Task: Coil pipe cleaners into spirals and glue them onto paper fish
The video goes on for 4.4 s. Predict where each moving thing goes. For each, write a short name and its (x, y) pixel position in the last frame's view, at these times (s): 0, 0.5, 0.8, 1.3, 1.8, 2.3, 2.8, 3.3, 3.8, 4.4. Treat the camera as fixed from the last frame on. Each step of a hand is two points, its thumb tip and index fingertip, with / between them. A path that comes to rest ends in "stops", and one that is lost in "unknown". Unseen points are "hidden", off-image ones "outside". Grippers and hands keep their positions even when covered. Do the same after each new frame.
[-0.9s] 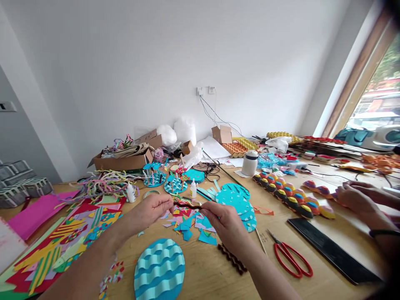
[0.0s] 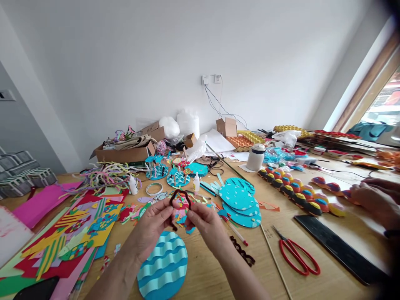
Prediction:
dark brown wavy pipe cleaner: (180, 193) (174, 202) (173, 213) (170, 214) (167, 218) (165, 222) stops
left hand: (175, 207)/(179, 206) (180, 216)/(183, 213) (172, 205)/(176, 208) (168, 203)/(170, 203) (165, 201)/(165, 202) (162, 203)/(161, 202) (155, 202)/(156, 202) (156, 205)/(158, 206) (162, 210)/(162, 208) (162, 204)/(164, 206)
right hand: (186, 210)/(190, 219) (176, 213)/(176, 224) (171, 222)/(170, 234) (173, 225)/(170, 235) (170, 227)/(169, 237) (170, 230)/(170, 245) (175, 233)/(173, 238) (171, 235)/(170, 245) (171, 237)/(172, 249) (166, 237)/(169, 253)

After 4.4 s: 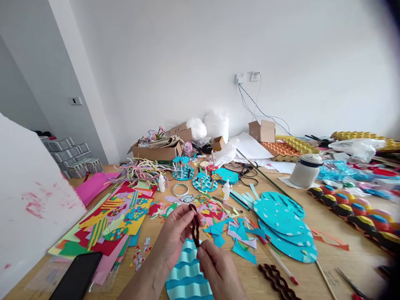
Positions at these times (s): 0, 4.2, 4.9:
dark brown wavy pipe cleaner: (195, 227) (230, 205) outside
tan pipe cleaner: hidden (202, 160) (205, 214)
left hand: (197, 210)/(198, 213) (200, 133)/(200, 131) (189, 179)/(188, 176)

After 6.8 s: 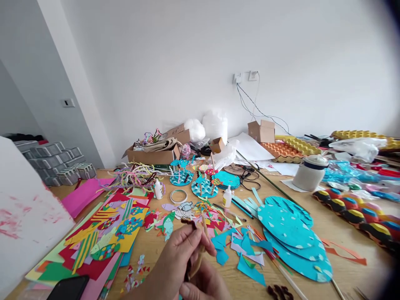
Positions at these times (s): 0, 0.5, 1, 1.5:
dark brown wavy pipe cleaner: (189, 260) (160, 218) hidden hidden
tan pipe cleaner: (199, 257) (210, 243) (218, 233) (228, 264)
left hand: (203, 227)/(208, 245) (178, 195)/(178, 208) (169, 165)/(170, 160) (241, 251)/(238, 269)

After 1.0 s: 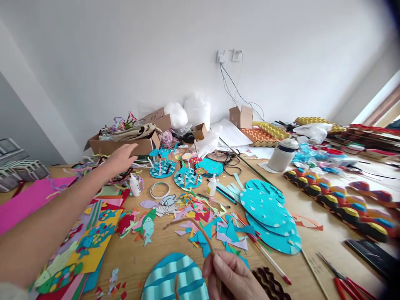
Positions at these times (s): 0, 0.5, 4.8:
tan pipe cleaner: (205, 236) (222, 288) hidden
left hand: (144, 157)/(145, 151) (239, 268)/(235, 294) (151, 130)/(156, 132)
right hand: (210, 247)/(200, 273) (234, 261)/(231, 288) (233, 241)/(222, 235)

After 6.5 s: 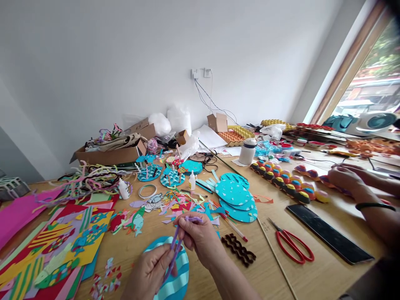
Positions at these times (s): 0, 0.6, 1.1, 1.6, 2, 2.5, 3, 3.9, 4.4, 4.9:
purple pipe cleaner: (178, 237) (184, 241) (182, 267) (183, 270) (178, 265) (183, 259) (178, 241) (187, 279) (188, 276) (186, 285)
left hand: (175, 245)/(174, 271) (188, 263)/(193, 278) (172, 238)/(173, 231) (173, 235)/(173, 243) (170, 237)/(171, 248) (169, 235)/(171, 252) (170, 236)/(167, 254) (170, 237)/(169, 246) (166, 231)/(168, 242) (168, 238)/(168, 248)
right hand: (178, 217)/(175, 224) (183, 213)/(177, 226) (171, 239)/(165, 230) (172, 240)/(176, 252) (176, 242)/(178, 258) (178, 241)/(185, 258) (179, 243)/(183, 256) (176, 245)/(176, 253) (177, 246)/(182, 255) (174, 250)/(179, 263)

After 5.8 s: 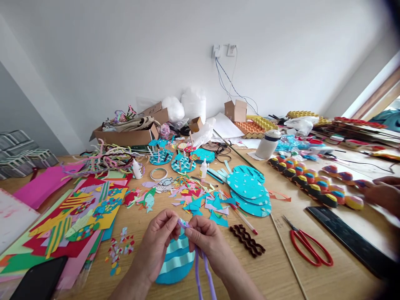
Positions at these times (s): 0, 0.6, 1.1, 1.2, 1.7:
left hand: (179, 216)/(179, 223) (184, 222)/(181, 226) (184, 228)/(190, 224) (185, 228)/(189, 227) (184, 225)/(183, 219)
right hand: (185, 227)/(191, 237) (182, 229)/(183, 239) (187, 225)/(182, 230) (186, 230)/(185, 235) (190, 226)/(190, 235)

